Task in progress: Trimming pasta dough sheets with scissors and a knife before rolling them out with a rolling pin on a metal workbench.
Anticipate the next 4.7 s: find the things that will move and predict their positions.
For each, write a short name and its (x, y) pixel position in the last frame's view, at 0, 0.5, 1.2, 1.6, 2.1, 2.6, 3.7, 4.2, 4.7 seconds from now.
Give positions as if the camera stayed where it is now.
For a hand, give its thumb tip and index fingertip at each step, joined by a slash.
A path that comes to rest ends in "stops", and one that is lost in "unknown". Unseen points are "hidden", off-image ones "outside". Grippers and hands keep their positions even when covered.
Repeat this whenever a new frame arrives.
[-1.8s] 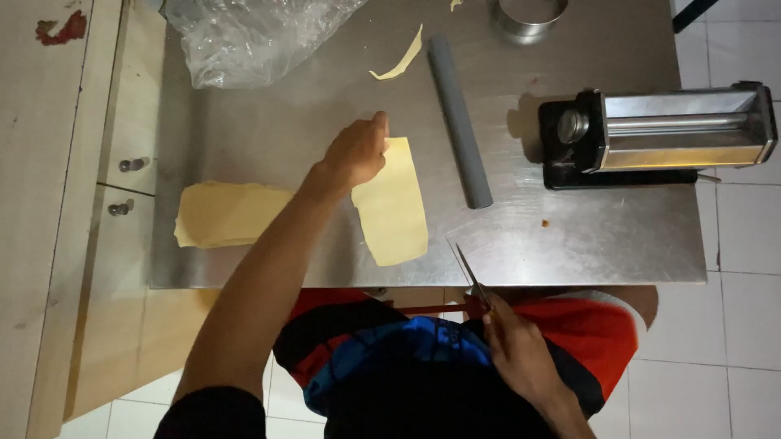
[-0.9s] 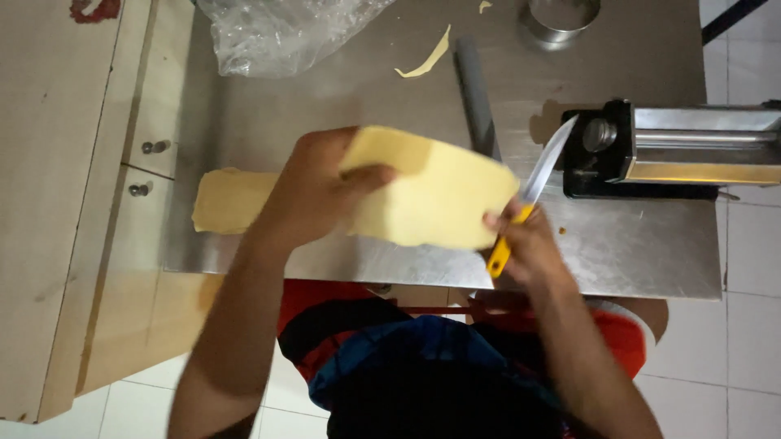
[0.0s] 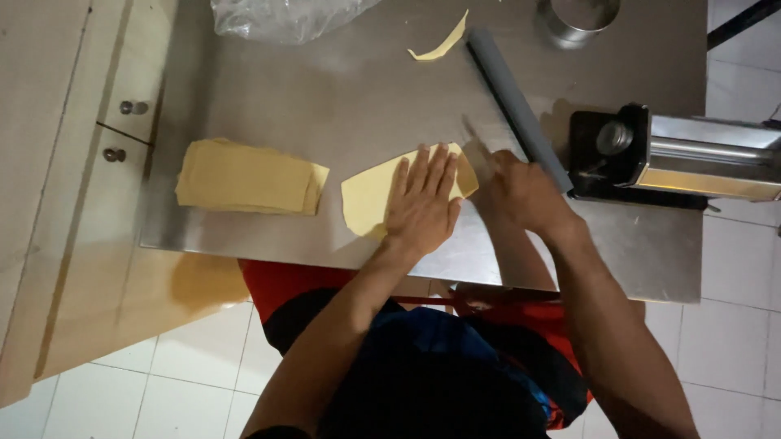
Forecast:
pale yellow dough sheet: (393, 191) (390, 187) (389, 183) (423, 187) (423, 187) (423, 187) (425, 197) (435, 191) (419, 190)
yellow-handled knife: (483, 149) (467, 149) (507, 247) (517, 283) (522, 282) (525, 283) (528, 293) (494, 193) (474, 200)
left hand: (461, 199)/(455, 158) (458, 199)/(449, 153) (456, 198)/(449, 154) (446, 155)/(457, 149) (442, 145)/(451, 144) (446, 75)/(428, 33) (431, 187)/(417, 165) (430, 160)/(418, 143) (410, 197)/(381, 149)
right hand: (497, 177)/(495, 164) (479, 181)/(464, 153) (519, 279)/(522, 272) (537, 320)/(527, 279) (536, 311)/(520, 277) (536, 311)/(524, 284) (510, 295)/(505, 268) (460, 189)/(481, 200) (453, 203)/(453, 193)

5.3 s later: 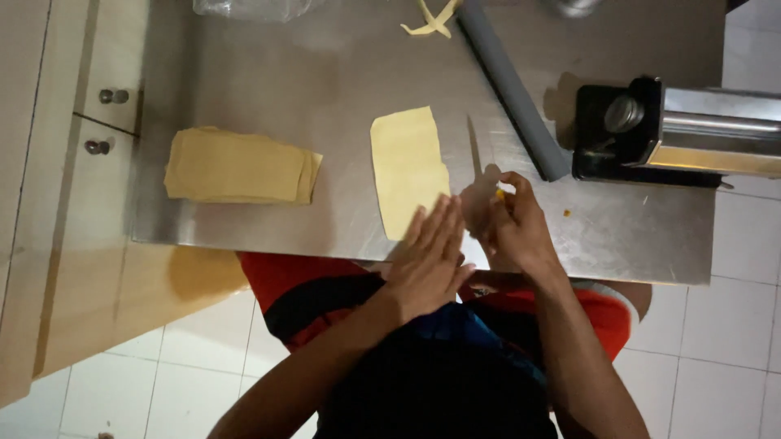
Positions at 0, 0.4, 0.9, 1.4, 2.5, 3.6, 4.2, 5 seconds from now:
pale yellow dough sheet: (410, 168) (428, 187) (429, 186) (426, 188) (432, 187) stops
yellow-handled knife: (500, 194) (455, 124) (447, 126) (447, 146) (472, 286) (513, 288) (519, 277) (538, 274)
long thin dough strip: hidden hidden hidden hidden (449, 181) (444, 177) (448, 181) (518, 131)
left hand: (478, 266)/(466, 216) (423, 148)/(429, 105) (426, 152)/(430, 99) (415, 154)/(430, 100) (425, 139)/(429, 99) (432, 116)/(437, 107) (442, 130)/(445, 111) (510, 72)/(510, 86)
right hand: (493, 202)/(495, 179) (460, 146)/(460, 144) (467, 155)/(457, 146) (457, 176)/(455, 161) (477, 321)/(477, 281) (510, 309)/(500, 269) (500, 289)/(502, 264) (515, 285)/(521, 268)

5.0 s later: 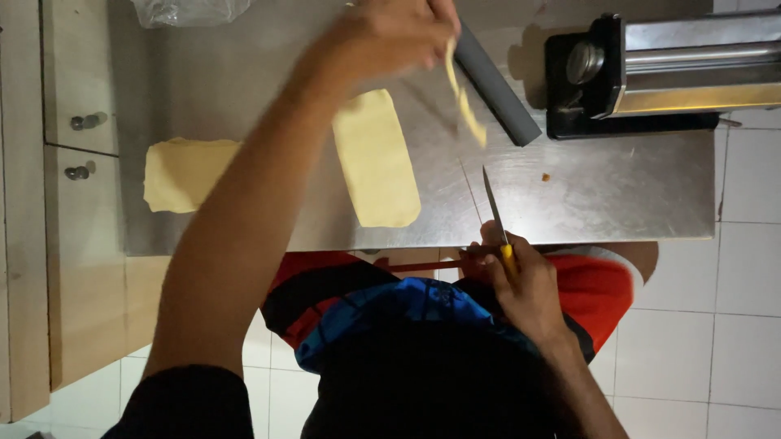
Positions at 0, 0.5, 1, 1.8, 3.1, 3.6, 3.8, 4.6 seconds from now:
yellow-handled knife: (505, 244) (503, 247) (433, 217) (444, 208) (562, 180) (548, 185) stops
long thin dough strip: (461, 98) (386, 10) stops
small dough end piece: hidden hidden hidden (398, 223) (398, 223) (393, 222) (394, 226) (391, 105)
left hand: (441, 36)/(447, 51) (367, 95)/(352, 93) (373, 126)/(356, 91) (372, 127)/(355, 92) (370, 124)/(351, 95) (371, 124)/(352, 95) (371, 123)/(353, 93) (355, 122)/(336, 108)
right hand: (490, 257)/(497, 239) (493, 257)/(488, 233) (433, 231)/(413, 220) (450, 211)/(419, 207) (527, 210)/(508, 178) (411, 221)/(399, 217) (408, 211)/(420, 218) (430, 84)/(430, 76)

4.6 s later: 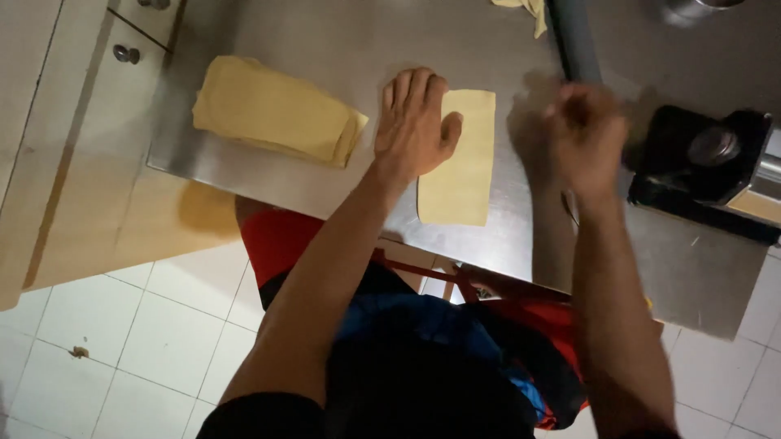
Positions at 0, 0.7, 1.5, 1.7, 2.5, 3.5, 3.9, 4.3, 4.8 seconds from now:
pale yellow dough sheet: (459, 159) (460, 162) (463, 173) (484, 186) (502, 181) (492, 216) (484, 168) (483, 167) (486, 157)
small dough end piece: (505, 109) outside stops
left hand: (453, 116)/(441, 94) (462, 103)/(453, 73) (481, 134)/(481, 97) (506, 151)/(509, 125) (450, 212)/(466, 216) (508, 206)/(484, 196) (494, 146)/(470, 116) (491, 142)/(468, 101) (489, 137)/(465, 90)
right hand: (550, 107)/(554, 99) (505, 175)/(505, 172) (483, 186)/(509, 162) (467, 215)/(483, 184) (551, 152)/(568, 137) (535, 191)/(528, 160) (515, 143)/(525, 125) (504, 164)/(524, 137) (504, 208)/(523, 181)

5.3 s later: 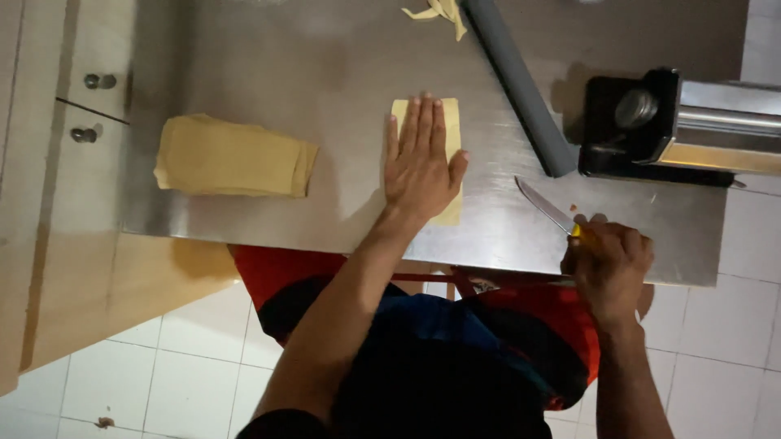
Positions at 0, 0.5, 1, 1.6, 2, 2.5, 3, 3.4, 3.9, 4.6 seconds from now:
yellow-handled knife: (574, 229) (651, 226) stops
gray rolling pin: (519, 85) (519, 85) (519, 85) (519, 84) (475, 172) (441, 208) (433, 209) (429, 211) (426, 227) (428, 191)
left hand: (467, 153)/(437, 106) (470, 154)/(440, 106) (476, 161)/(448, 108) (470, 158)/(446, 112) (423, 160)/(417, 110) (409, 217)/(378, 201) (401, 221)/(373, 197) (391, 207)/(381, 181) (387, 235)/(377, 187) (396, 167)/(374, 113)
right hand: (576, 247)/(584, 224) (657, 249)/(667, 220) (611, 211)/(625, 191) (519, 129)/(545, 92) (492, 194)/(486, 153) (488, 233)/(499, 229) (460, 225)/(488, 206) (457, 227)/(475, 192) (459, 243)/(478, 197) (467, 170)/(477, 119)

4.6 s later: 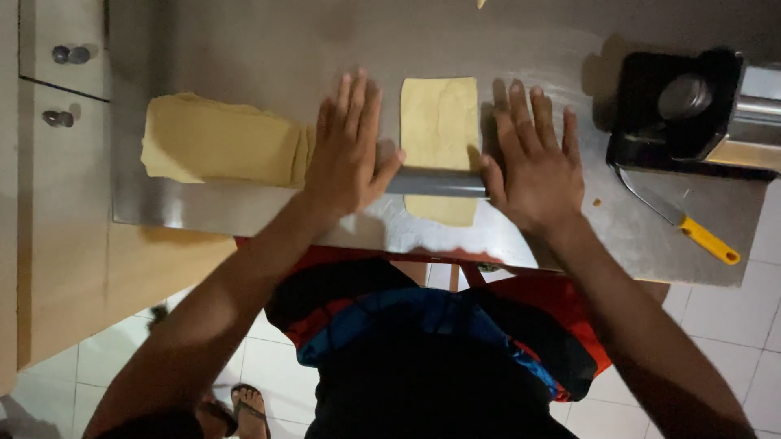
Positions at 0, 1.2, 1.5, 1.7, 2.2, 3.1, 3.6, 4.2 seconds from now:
gray rolling pin: (439, 183) (443, 224) (440, 182) (443, 171) (443, 195) (443, 189) (442, 138) (444, 164)
left hand: (405, 153)/(380, 91) (406, 235)/(385, 175) (408, 151)/(386, 97) (406, 122)/(388, 78) (412, 198)/(390, 136) (404, 191)/(387, 141) (394, 91)/(375, 53) (416, 162)/(390, 103)
right hand: (484, 160)/(498, 100) (481, 237)/(484, 196) (489, 148)/(495, 93) (499, 121)/(506, 80) (485, 204)/(498, 146) (484, 196)/(491, 142) (484, 98)/(497, 43) (483, 157)/(496, 96)

